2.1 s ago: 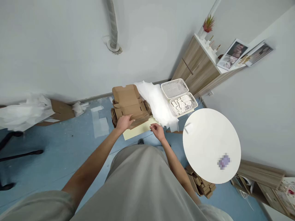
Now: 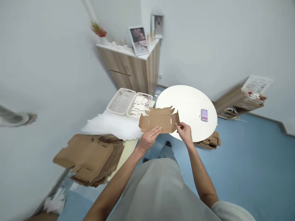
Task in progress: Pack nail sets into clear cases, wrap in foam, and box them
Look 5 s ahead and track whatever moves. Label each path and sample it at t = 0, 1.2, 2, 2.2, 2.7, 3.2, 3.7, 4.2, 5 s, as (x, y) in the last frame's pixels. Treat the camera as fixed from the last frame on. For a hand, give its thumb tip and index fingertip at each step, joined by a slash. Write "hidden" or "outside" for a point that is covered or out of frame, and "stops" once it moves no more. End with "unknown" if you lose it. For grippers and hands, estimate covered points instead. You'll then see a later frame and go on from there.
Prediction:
small brown cardboard box blank: (159, 120) (184, 120) stops
left hand: (155, 135)/(163, 130) (178, 130)/(179, 132) (175, 129)/(175, 121) (175, 127)/(176, 122) (173, 125)/(171, 123) (178, 125)/(177, 124) (177, 125)/(176, 126) stops
right hand: (175, 122)/(176, 128) (191, 120)/(193, 117) (185, 133)/(188, 120) (186, 133)/(188, 120) (185, 131)/(187, 121) (184, 131)/(186, 120) (184, 131)/(186, 120) (184, 132)/(186, 120) (195, 128)/(194, 129)

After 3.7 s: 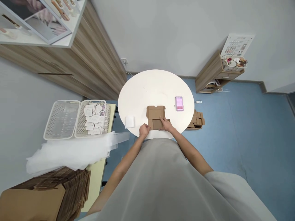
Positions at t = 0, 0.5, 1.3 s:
right hand: (159, 131)/(160, 117) (159, 132)/(159, 117) (170, 124)/(169, 126)

